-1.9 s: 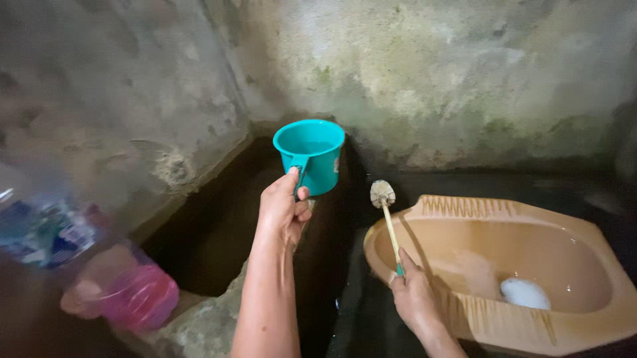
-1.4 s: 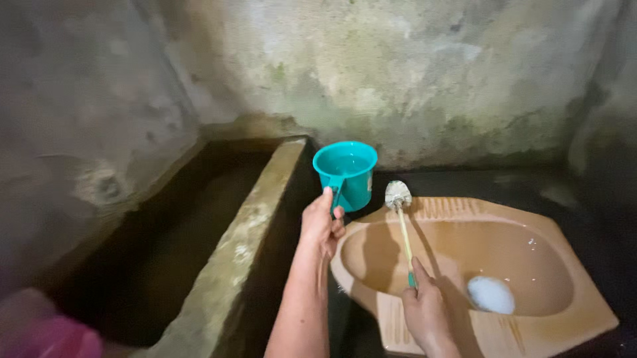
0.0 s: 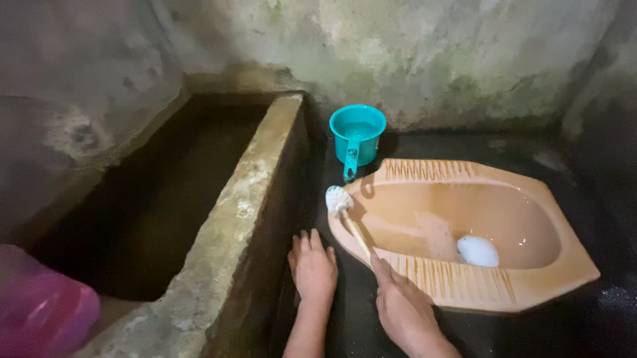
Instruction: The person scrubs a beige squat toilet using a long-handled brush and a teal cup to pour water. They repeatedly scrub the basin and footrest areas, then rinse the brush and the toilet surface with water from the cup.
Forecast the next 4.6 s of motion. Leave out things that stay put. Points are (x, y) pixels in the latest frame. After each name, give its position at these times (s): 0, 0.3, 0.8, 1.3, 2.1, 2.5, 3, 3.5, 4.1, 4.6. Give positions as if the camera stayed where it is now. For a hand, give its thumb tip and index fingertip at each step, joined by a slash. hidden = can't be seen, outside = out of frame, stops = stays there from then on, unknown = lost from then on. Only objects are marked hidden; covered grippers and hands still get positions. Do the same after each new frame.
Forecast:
long-handled white toilet brush: (354, 229) (343, 220) (341, 210) (338, 212) (339, 222) (333, 226) (332, 236) (336, 263) (331, 237) (328, 253)
left hand: (329, 249)/(312, 231) (335, 253)/(311, 237) (337, 250)/(310, 234) (337, 248)/(310, 230) (329, 251)/(310, 234) (330, 260)/(313, 238) (329, 271)/(315, 246) (327, 270)/(313, 247) (328, 275)/(313, 251) (330, 291)/(312, 265)
right hand: (384, 292)/(378, 253) (374, 277)/(367, 244) (359, 270)/(355, 234) (364, 266)/(359, 237) (351, 278)/(358, 235) (352, 294)/(349, 261) (353, 315)/(349, 275) (362, 353)/(354, 305) (348, 307)/(345, 266) (344, 331)/(345, 289)

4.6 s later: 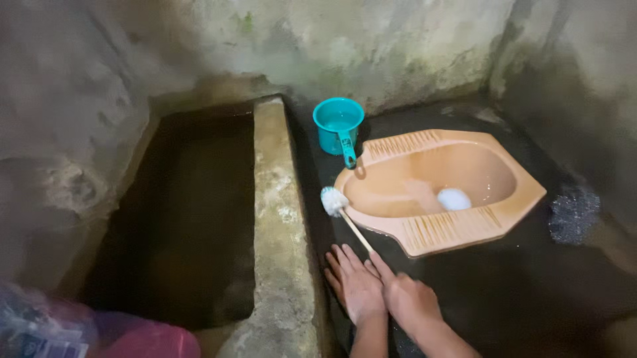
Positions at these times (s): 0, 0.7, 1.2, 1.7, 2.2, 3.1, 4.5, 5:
long-handled white toilet brush: (353, 229) (376, 253) (343, 205) (354, 254) (341, 233) (357, 232) (344, 231) (372, 255)
left hand: (363, 260)/(340, 244) (371, 283)/(342, 266) (373, 290)/(343, 273) (369, 291)/(341, 275) (365, 298)/(341, 276) (370, 292)/(342, 275) stops
right hand: (387, 285)/(376, 253) (418, 314)/(404, 279) (364, 245)/(356, 221) (388, 306)/(378, 278) (369, 276)/(359, 250) (389, 278)/(378, 250) (374, 281)/(365, 250) (417, 317)/(404, 282)

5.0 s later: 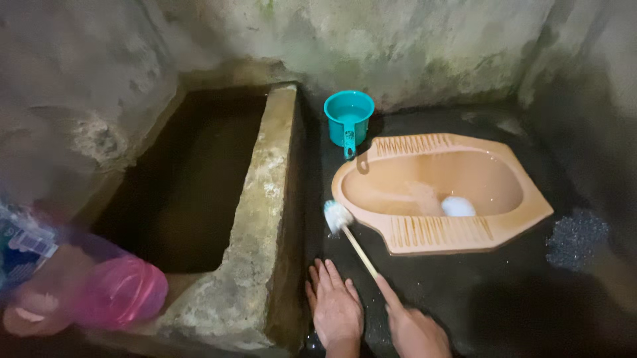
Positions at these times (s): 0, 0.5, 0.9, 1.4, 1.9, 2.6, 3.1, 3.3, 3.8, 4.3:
long-handled white toilet brush: (356, 246) (333, 190) (335, 244) (330, 189) (351, 228) (354, 242) (328, 197) (333, 229) (334, 229) (375, 253)
right hand: (389, 312)/(384, 277) (344, 222)/(342, 199) (362, 292)/(356, 264) (345, 219)/(342, 199) (374, 285)/(373, 256) (385, 304)/(380, 272) (345, 237)/(342, 216) (358, 285)/(357, 254) (356, 281)/(357, 254) (417, 314)/(408, 283)

